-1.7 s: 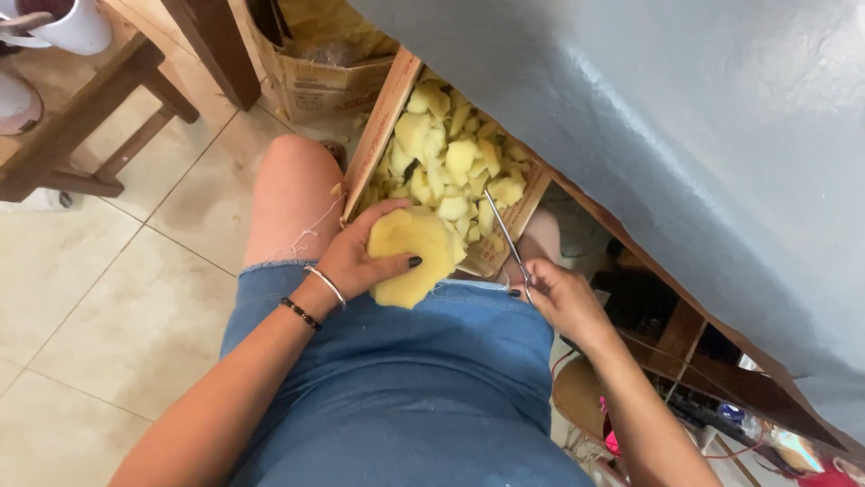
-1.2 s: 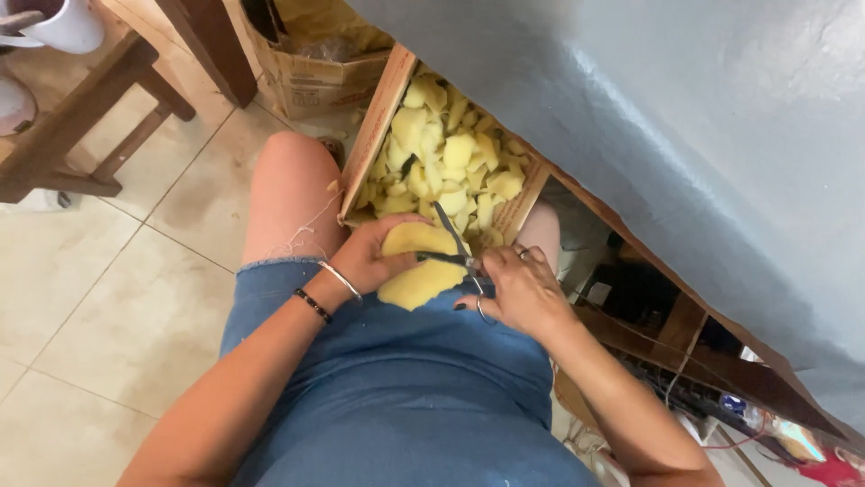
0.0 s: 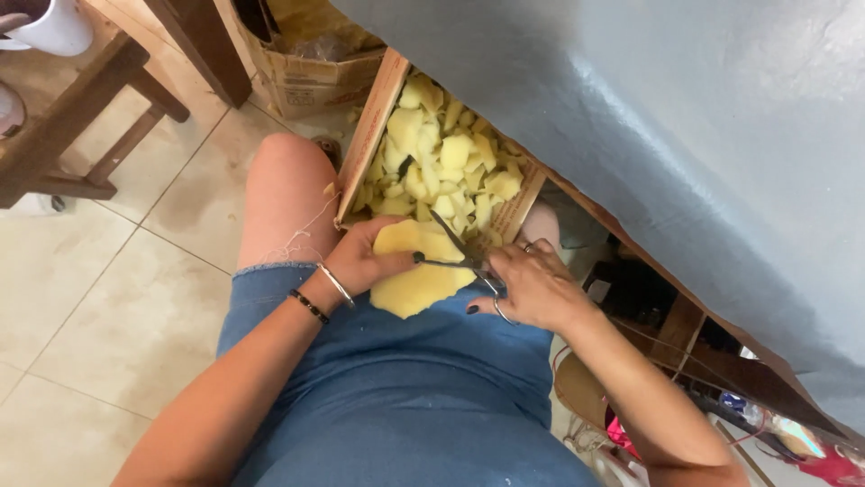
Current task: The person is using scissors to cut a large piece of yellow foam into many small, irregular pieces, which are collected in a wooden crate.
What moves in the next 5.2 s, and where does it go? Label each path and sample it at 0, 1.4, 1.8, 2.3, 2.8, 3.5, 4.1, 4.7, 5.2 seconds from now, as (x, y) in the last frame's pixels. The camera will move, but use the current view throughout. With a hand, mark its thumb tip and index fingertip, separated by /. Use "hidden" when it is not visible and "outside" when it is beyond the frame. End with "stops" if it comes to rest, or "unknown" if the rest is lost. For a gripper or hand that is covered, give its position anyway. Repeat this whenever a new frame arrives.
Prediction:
large yellow foam piece: (419, 269) (425, 267) (425, 255) (403, 267) (410, 284) (415, 290) (417, 260) (417, 262) (428, 256)
metal scissors: (474, 265) (474, 259) (504, 249) (524, 302) (540, 331) (465, 282) (463, 262) (475, 280) (468, 270)
left hand: (419, 261)/(421, 224) (427, 251)/(427, 221) (427, 250)/(417, 207) (396, 279)/(383, 203) (417, 310)/(406, 248) (428, 299)/(436, 244) (444, 261)/(429, 209) (407, 283)/(426, 218) (425, 263)/(440, 213)
right hand: (468, 312)/(497, 278) (470, 295)/(496, 289) (490, 282)/(500, 274) (523, 338)/(538, 314) (523, 366)/(544, 366) (454, 335)/(488, 299) (459, 289)/(488, 289) (469, 334)/(491, 298) (466, 300)/(492, 297)

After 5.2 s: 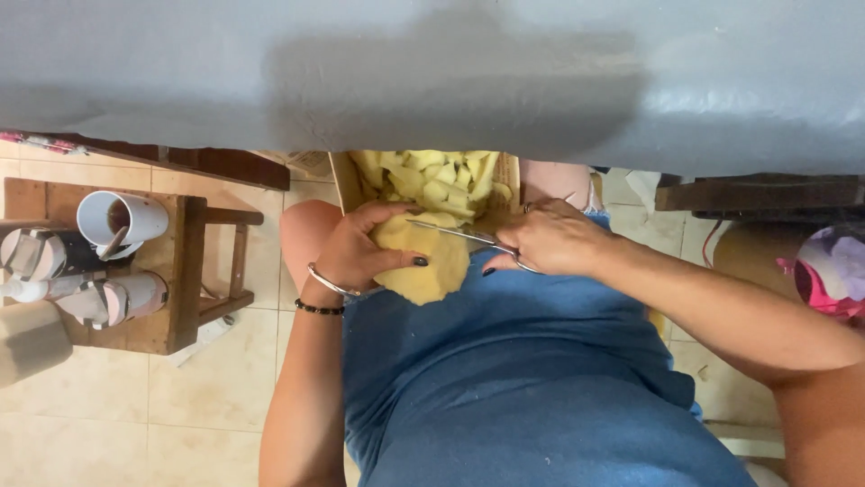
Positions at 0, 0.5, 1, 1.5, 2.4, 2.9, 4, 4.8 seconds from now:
large yellow foam piece: (423, 256) (411, 244) (422, 268) (430, 262) (415, 260) (419, 246) (408, 243) (417, 259)
metal scissors: (482, 241) (488, 217) (489, 254) (478, 241) (495, 253) (480, 233) (478, 230) (475, 250)
left hand: (422, 264)/(416, 211) (411, 259)/(400, 200) (416, 273)/(400, 221) (422, 245)/(415, 221) (406, 284)/(387, 203) (416, 250)/(402, 207) (406, 237)/(383, 195) (408, 264)/(385, 215)
right hand: (492, 270)/(522, 253) (503, 250)/(531, 246) (504, 315)/(520, 264) (490, 272)/(518, 255) (511, 316)/(528, 268) (483, 264)/(518, 251) (476, 262)/(509, 246) (488, 307)/(511, 268)

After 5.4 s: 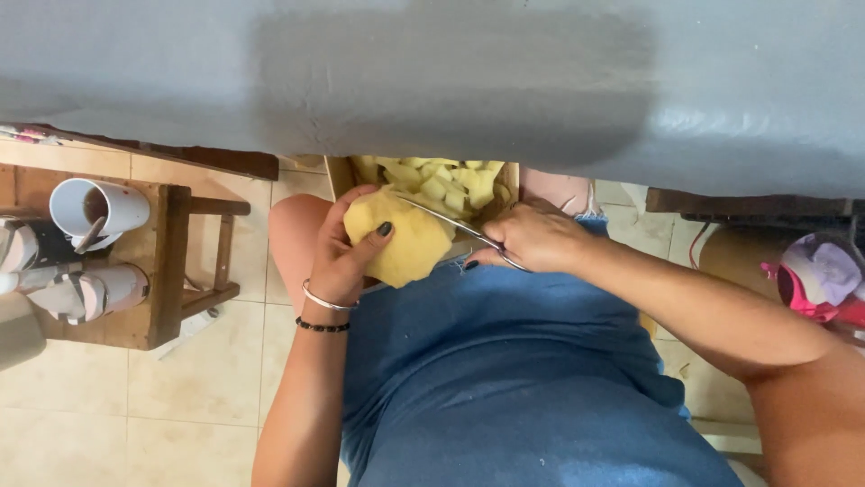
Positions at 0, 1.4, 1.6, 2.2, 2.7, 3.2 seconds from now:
large yellow foam piece: (400, 238) (421, 231) (427, 229) (423, 215) (418, 210) (496, 275)
metal scissors: (469, 229) (470, 242) (471, 238) (464, 223) (463, 214) (529, 250)
left hand: (394, 223)/(372, 183) (448, 260)/(402, 204) (457, 261)/(405, 216) (441, 235)/(417, 200) (426, 229)/(405, 197) (519, 320)/(484, 222)
right hand: (473, 262)/(507, 250) (472, 282)/(502, 260) (470, 285)/(498, 251) (467, 267)/(488, 251) (468, 252)/(491, 248) (515, 288)/(510, 259)

